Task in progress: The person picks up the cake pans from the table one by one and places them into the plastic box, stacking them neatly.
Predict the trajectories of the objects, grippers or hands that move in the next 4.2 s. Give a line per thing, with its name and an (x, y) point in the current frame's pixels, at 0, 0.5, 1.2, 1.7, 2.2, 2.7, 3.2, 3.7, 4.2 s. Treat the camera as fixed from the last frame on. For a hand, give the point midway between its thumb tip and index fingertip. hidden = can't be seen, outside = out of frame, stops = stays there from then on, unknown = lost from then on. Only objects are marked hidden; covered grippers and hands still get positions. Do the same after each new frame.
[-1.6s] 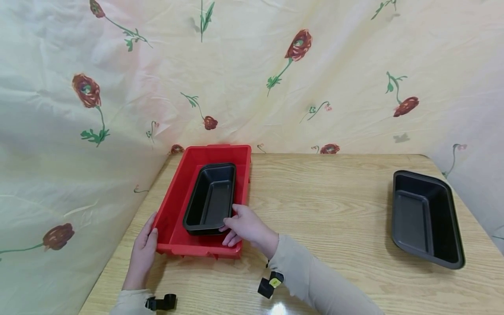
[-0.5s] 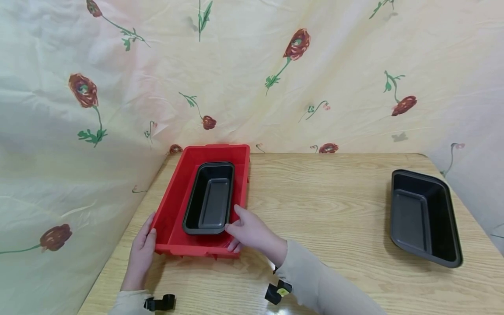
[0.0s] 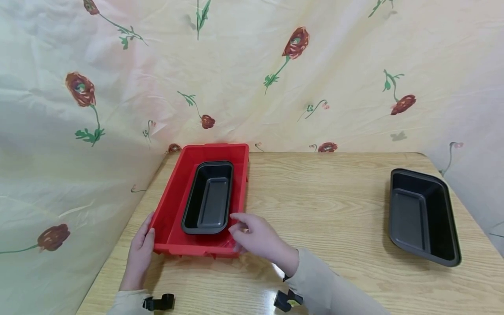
right hand: (238, 223) (249, 223) (278, 219) (300, 216) (326, 215) (342, 218) (357, 221) (372, 221) (389, 226)

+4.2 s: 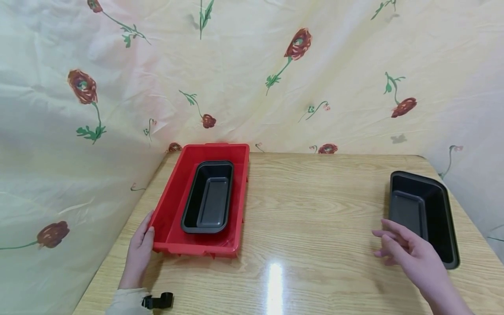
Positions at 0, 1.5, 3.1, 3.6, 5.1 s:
right hand: (389, 227) (468, 232) unknown

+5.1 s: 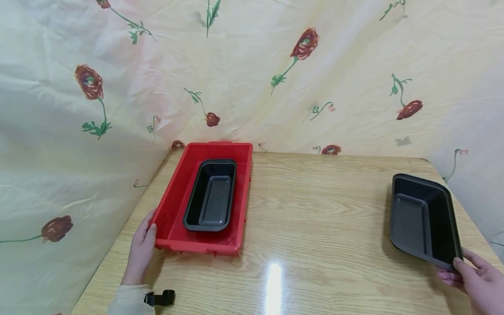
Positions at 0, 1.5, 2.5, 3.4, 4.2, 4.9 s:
dark metal loaf pan: (424, 221) (401, 213) (386, 211) (361, 204) (337, 201) (323, 198)
right hand: (463, 250) (446, 242) (430, 236) (403, 230) (381, 223) (364, 220)

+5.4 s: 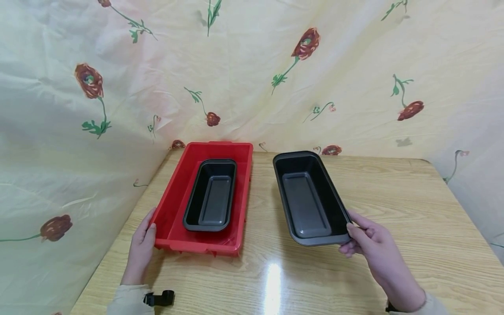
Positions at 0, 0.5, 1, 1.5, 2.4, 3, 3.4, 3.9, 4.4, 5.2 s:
dark metal loaf pan: (311, 198) (298, 198) (288, 194) (278, 190) (262, 187) (251, 188) (244, 188) (235, 190) (228, 191) (218, 191)
right hand: (353, 217) (340, 216) (329, 211) (317, 205) (300, 200) (288, 201) (279, 201) (270, 202) (261, 202) (248, 201)

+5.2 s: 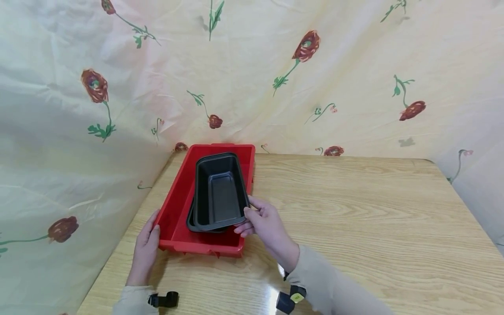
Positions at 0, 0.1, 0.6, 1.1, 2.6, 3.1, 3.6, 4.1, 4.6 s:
right hand: (250, 202) (248, 201) (242, 201) (238, 201) (233, 215) (236, 218) (241, 219) (255, 215) (272, 215)

